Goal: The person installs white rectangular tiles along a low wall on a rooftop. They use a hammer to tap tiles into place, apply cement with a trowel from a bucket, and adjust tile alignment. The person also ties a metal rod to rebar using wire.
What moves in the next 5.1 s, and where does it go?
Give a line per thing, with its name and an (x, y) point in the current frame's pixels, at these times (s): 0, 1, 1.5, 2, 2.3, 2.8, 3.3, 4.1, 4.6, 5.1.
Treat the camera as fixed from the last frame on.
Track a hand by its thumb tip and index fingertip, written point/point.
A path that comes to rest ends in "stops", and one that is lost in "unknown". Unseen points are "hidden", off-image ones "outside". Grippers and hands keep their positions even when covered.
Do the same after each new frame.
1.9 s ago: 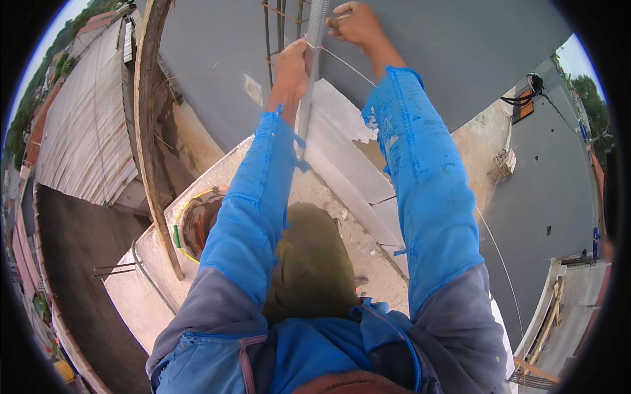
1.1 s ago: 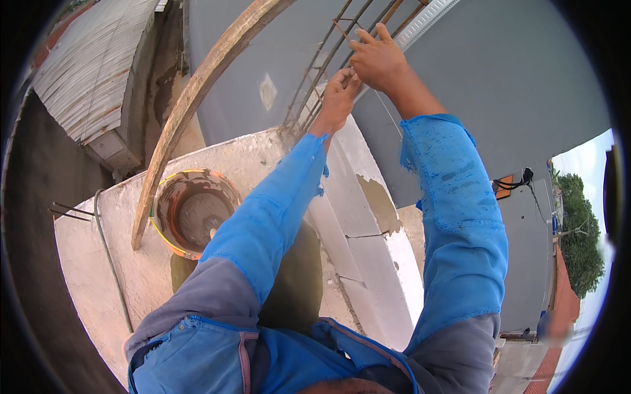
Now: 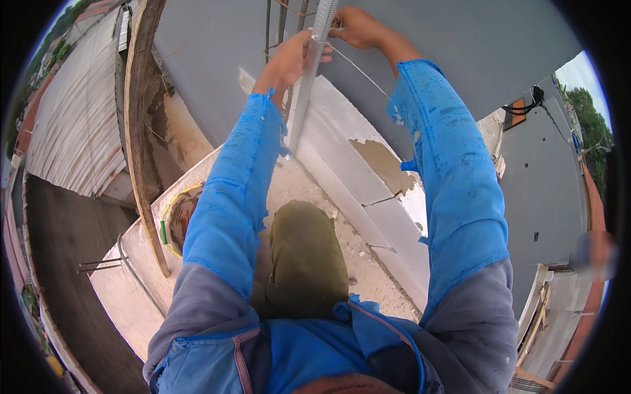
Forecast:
orange mortar bucket with yellow and green handle: (187, 222) (187, 222) (187, 222) (187, 222) (187, 222) (187, 222) (187, 222) (187, 222) (187, 222) (204, 244)
thin white guide string: (359, 70) (369, 71) (411, 121) (398, 108) (395, 110) (387, 106) (407, 108) stops
left hand: (312, 31)/(323, 37) (315, 33)/(323, 32) (311, 38)/(320, 36) (313, 46)/(312, 36) (315, 46)/(312, 38) (307, 39)/(299, 34) (261, 127)/(254, 115) (194, 258)/(187, 254) (173, 297)/(173, 292) (170, 235)/(181, 241)
right hand: (326, 31)/(327, 27) (311, 29)/(315, 17) (325, 45)/(326, 45) (323, 53)/(324, 50) (318, 57)/(320, 55) (247, 158)/(246, 148) (271, 196)/(274, 194) (331, 152)/(339, 121) (339, 53)/(326, 50) (270, 216)/(274, 209)

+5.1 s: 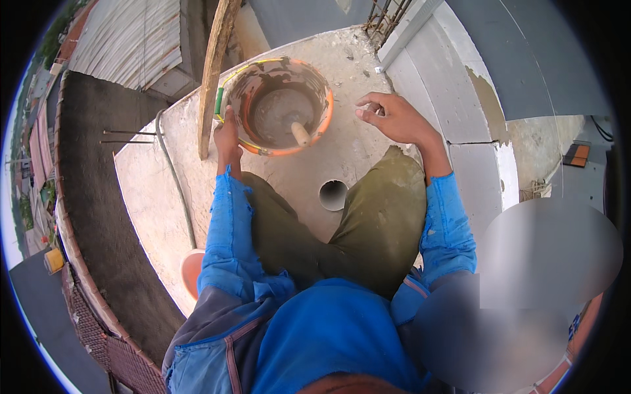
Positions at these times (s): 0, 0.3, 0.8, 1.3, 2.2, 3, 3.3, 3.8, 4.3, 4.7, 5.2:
orange mortar bucket with yellow and green handle: (277, 106) (296, 97) (299, 116) (308, 125) (307, 121) (297, 128) (303, 125) (317, 122) (315, 110) (317, 107) (312, 111)
wooden-handled trowel: (297, 129) (302, 120) (324, 88) (345, 121) (337, 114) (336, 136) (317, 163) (291, 151) (319, 131) (477, 71) (481, 45)
left hand: (221, 110)/(231, 122) (243, 85)/(255, 104) (273, 73)/(278, 86) (295, 77)/(294, 93) (277, 70)/(279, 84) (263, 84)/(267, 105) (261, 88)/(269, 101) (260, 94)/(268, 102) (257, 85)/(266, 95) (267, 78)/(272, 97) (270, 77)/(276, 87)
right hand: (360, 106)/(362, 104) (311, 132)/(326, 126) (355, 85)/(341, 75) (368, 130)/(368, 113) (366, 129)/(344, 114) (364, 169)/(354, 148) (332, 188)/(327, 169) (299, 160)/(298, 162) (345, 150)/(330, 146) (477, 106)/(481, 92) (484, 75)/(489, 62)

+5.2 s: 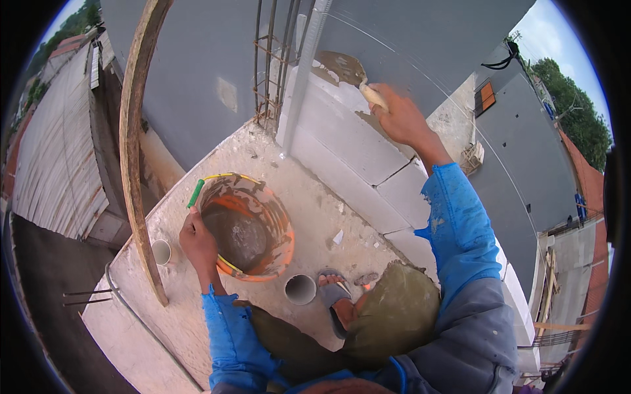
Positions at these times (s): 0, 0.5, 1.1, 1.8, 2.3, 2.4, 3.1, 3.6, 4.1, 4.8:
orange mortar bucket with yellow and green handle: (243, 227) (244, 232) (245, 241) (241, 230) (238, 212) stops
wooden-handled trowel: (359, 82) (375, 92) (264, 262) (258, 255) (374, 103) (377, 92) (445, 163) (448, 181) (440, 215) (263, 204)
left hand: (192, 208)/(202, 214) (202, 202)/(212, 207) (204, 200)/(206, 211) (180, 211)/(196, 219) (193, 242)/(202, 235) (196, 251)/(203, 247) (226, 358)/(219, 352) (235, 387)/(222, 387) (179, 380)/(171, 385) (193, 291)/(192, 288)
right hand: (373, 107)/(372, 92) (392, 118)/(391, 99) (285, 269)/(273, 258) (283, 252)/(268, 252) (394, 124)/(385, 115) (394, 116)/(390, 104) (457, 197)/(457, 175) (461, 217)/(463, 196) (433, 250)/(438, 229) (287, 206)/(280, 199)

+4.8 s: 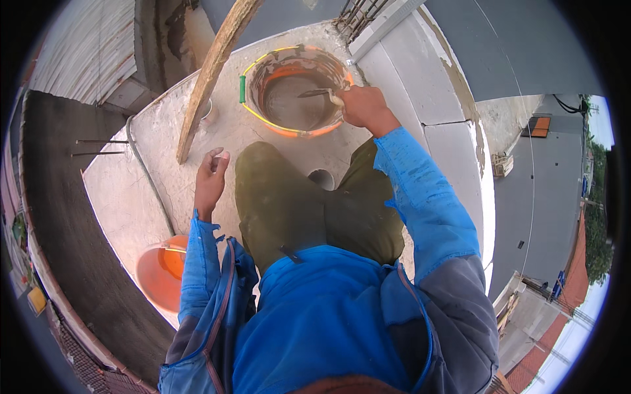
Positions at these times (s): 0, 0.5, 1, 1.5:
orange mortar bucket with yellow and green handle: (297, 92) (306, 93) (316, 103) (321, 102)
wooden-handled trowel: (326, 95) (337, 108) (320, 132) (310, 132)
left hand: (226, 152)/(222, 150) (273, 62)/(270, 73) (297, 64)/(289, 71) (276, 68)/(272, 75)
right hand: (348, 105)/(343, 96) (359, 125)/(350, 110) (335, 154)/(332, 136) (327, 141)/(316, 139)

